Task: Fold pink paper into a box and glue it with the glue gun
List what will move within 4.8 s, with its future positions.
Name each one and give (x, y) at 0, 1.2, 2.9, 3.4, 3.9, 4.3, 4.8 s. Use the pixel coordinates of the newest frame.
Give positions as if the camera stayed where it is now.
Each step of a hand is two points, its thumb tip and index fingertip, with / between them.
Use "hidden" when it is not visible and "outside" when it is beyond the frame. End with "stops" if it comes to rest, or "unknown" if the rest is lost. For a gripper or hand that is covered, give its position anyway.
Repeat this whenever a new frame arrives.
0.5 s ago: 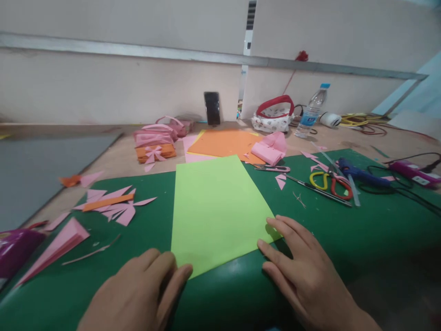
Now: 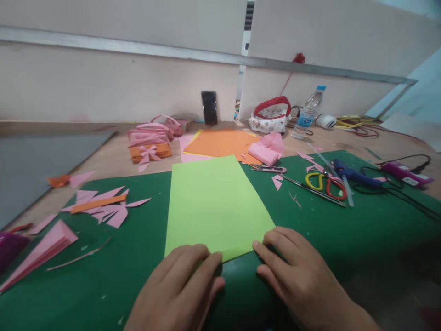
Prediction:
right hand: (263, 262)/(254, 248) (260, 234)/(266, 238) (272, 250)/(251, 241) (268, 252)/(250, 240) (270, 250)/(250, 242) stops

